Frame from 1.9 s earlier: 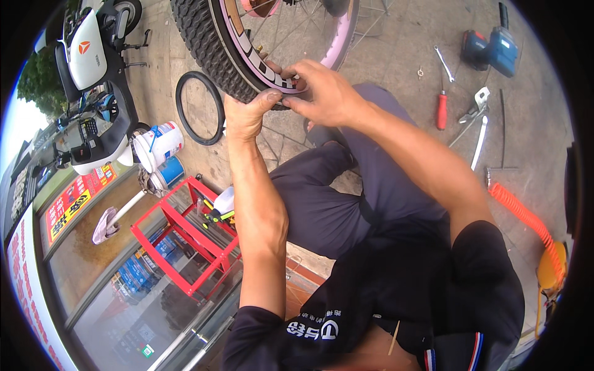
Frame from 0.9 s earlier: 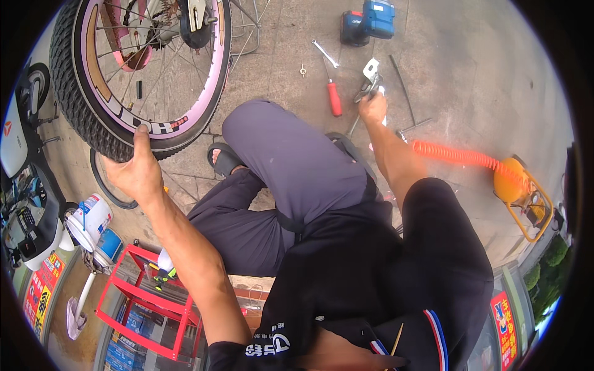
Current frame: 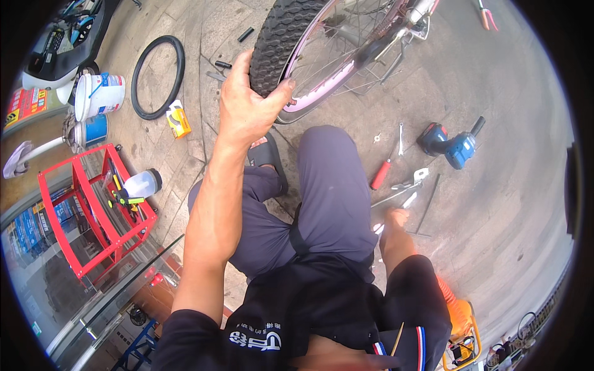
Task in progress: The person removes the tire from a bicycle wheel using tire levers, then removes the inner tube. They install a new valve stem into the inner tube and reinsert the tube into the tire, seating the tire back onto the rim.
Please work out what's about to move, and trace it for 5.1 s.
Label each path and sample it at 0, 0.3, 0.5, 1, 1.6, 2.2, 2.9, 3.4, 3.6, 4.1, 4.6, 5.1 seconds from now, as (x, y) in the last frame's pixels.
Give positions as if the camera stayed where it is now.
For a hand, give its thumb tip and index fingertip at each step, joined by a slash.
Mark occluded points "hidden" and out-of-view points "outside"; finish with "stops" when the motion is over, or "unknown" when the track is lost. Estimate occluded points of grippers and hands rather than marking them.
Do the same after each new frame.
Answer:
bicycle wheel with pink rim and knobby tire: (329, 45) (312, 48) (337, 45) (326, 56) (316, 62) (324, 61) (361, 28) (338, 16) (336, 27) (332, 26) (321, 36) (326, 39)
long flat metal tire lever: (395, 213) (394, 217) (403, 222) (400, 234) (284, 200) (241, 181) (243, 171) (237, 179) (232, 173) (278, 183) (365, 165) (367, 146)
left hand: (288, 80)/(269, 55) (288, 78)/(274, 61) (291, 74)/(274, 52) (282, 73)/(278, 54) (286, 69)/(281, 57) (289, 71)/(279, 59) (277, 66)/(272, 55) (274, 63)/(272, 50) (277, 68)/(279, 55) (279, 65)/(276, 54) (285, 73)/(282, 50) (285, 75)/(278, 41)
right hand: (395, 209)/(400, 213) (395, 212)/(400, 214) (402, 214)/(407, 215) (410, 157)/(400, 133) (283, 144)/(268, 130) (259, 120)/(260, 96) (255, 94)/(288, 58) (260, 86)/(286, 58) (258, 91)/(268, 61) (284, 96)/(283, 65) (328, 101)/(302, 75) (337, 92)/(312, 62)

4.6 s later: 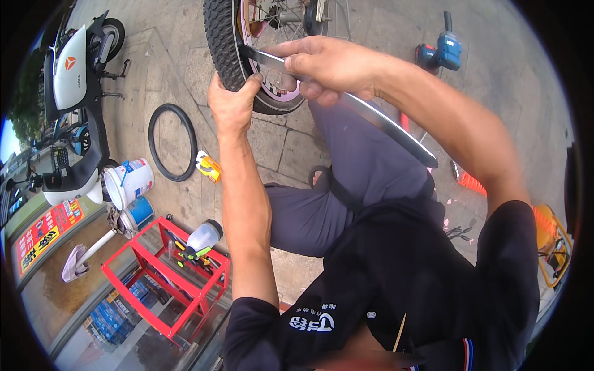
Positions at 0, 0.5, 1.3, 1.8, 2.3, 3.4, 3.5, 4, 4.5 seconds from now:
long flat metal tire lever: (345, 95) (351, 85) (270, 158) (263, 153) (347, 88) (328, 91) (327, 90) (317, 116) (323, 113)
left hand: (258, 75)/(245, 61) (259, 76)/(238, 56) (247, 71)/(230, 66) (244, 73)/(230, 69) (258, 73)/(237, 58) (232, 76)/(217, 58) (228, 78)/(222, 56) (233, 78)/(227, 62) (228, 84)/(237, 60)
right hand: (291, 69)/(265, 66) (299, 62)/(269, 54) (249, 99)/(251, 70) (239, 88)/(237, 70) (281, 64)/(257, 55) (277, 71)/(257, 60) (278, 69)/(258, 59) (276, 84)/(256, 66) (285, 84)/(261, 66)

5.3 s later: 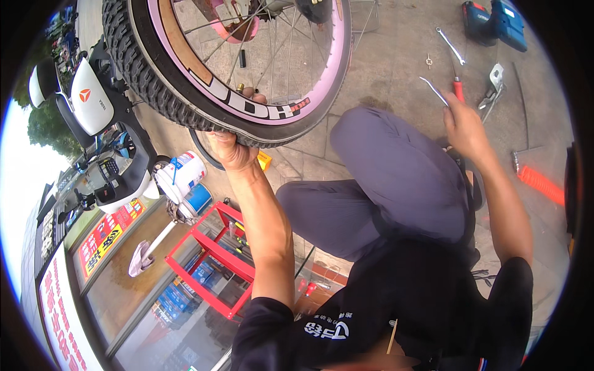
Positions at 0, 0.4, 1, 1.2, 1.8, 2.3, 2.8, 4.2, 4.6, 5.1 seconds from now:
bicycle wheel with pink rim and knobby tire: (237, 45) (232, 45) (241, 35) (244, 30) (258, 9) (245, 22) (244, 34) (249, 40) (242, 42) (241, 41)
long flat metal tire lever: (457, 116) (502, 139) (505, 173) (501, 173) (508, 176) stops
tiny metal valve core: hidden hidden hidden hidden hidden hidden hidden (318, 57) (249, 72) (244, 82)
left hand: (215, 138)/(226, 89) (230, 158)/(213, 98) (260, 121)/(220, 95) (253, 116)/(208, 102) (238, 112)/(207, 101) (240, 119)/(213, 111) (244, 117)/(217, 110) (261, 110)/(226, 101) (247, 115)/(216, 95) (240, 110)/(214, 90)
right hand: (449, 111)/(443, 89) (496, 134)/(501, 122) (496, 161)/(505, 149) (494, 164)/(503, 150) (507, 134)/(510, 128) (489, 126)/(489, 121) (424, 46)/(424, 41) (325, 59)/(311, 50) (253, 67)/(250, 72) (244, 69)/(248, 79)

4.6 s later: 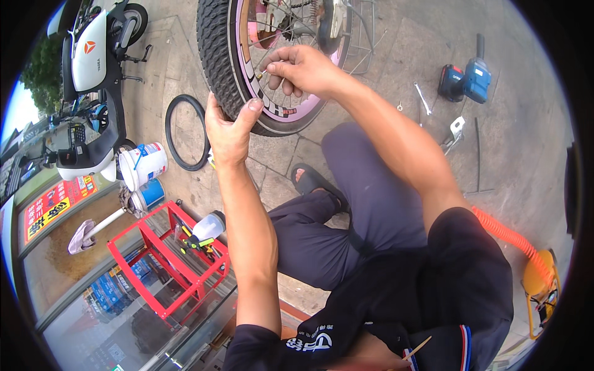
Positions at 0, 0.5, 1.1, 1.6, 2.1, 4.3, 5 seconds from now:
small key-shaped valve core tool: (400, 107) (400, 107) (400, 107) (400, 107) (399, 111) (270, 69) (268, 74)
left hand: (258, 99)/(237, 78) (254, 94)/(236, 74) (255, 95)/(245, 73) (247, 98)/(234, 67) (252, 94)/(244, 67) stops
right hand: (270, 69)/(263, 73) (261, 68)/(260, 77) (285, 108)/(270, 82) (394, 111)/(403, 107) (395, 116)/(397, 110) (269, 56)/(271, 58) (262, 73)/(262, 81)

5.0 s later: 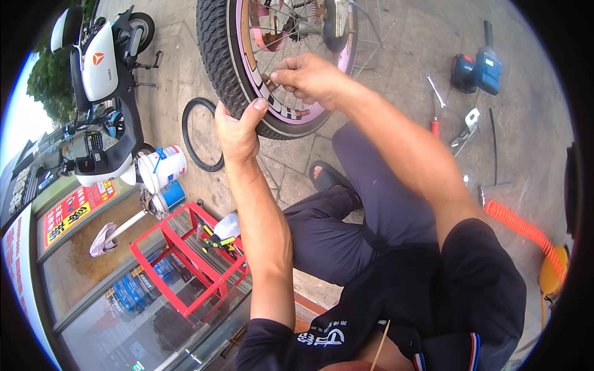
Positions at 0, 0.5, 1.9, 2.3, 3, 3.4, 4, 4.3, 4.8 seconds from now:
bicycle wheel with pink rim and knobby tire: (278, 51) (347, 69) stops
black rubber inner tube: (204, 134) (204, 134) (167, 137) (223, 123) (311, 147) (307, 148) (300, 150) stops
small key-shaped valve core tool: (275, 78) (334, 88) hidden hidden (276, 169) (254, 173) (242, 180) stops
left hand: (263, 101)/(250, 76) (204, 131)/(208, 123) (154, 137)/(149, 135) (160, 170)/(165, 164) (266, 171)/(271, 171) (269, 168)/(275, 165) (264, 172)/(270, 168) stops
right hand: (270, 75)/(271, 83) (357, 76)/(356, 81) (396, 132)/(400, 131) (395, 116)/(396, 113) (298, 155)/(299, 153) (281, 158)/(280, 154) (268, 166)/(266, 162) (268, 168)/(266, 164) (276, 169)/(272, 163)

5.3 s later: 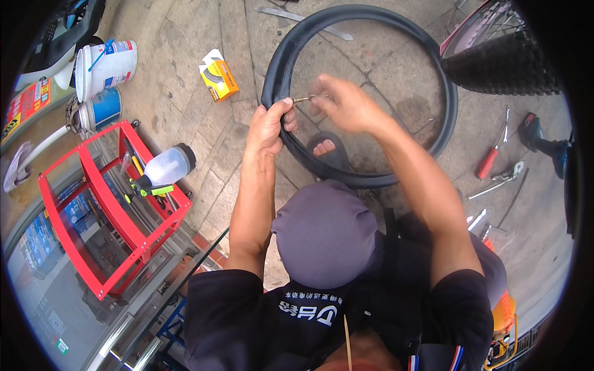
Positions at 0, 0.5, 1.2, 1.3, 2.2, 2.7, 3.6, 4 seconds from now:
right hand: (318, 102)/(314, 93) (317, 101)/(311, 91) (315, 98)/(311, 90) (316, 98)/(310, 91) (323, 81)/(323, 92) (321, 84)/(323, 94) (324, 87)/(327, 97) (320, 92)/(325, 96)

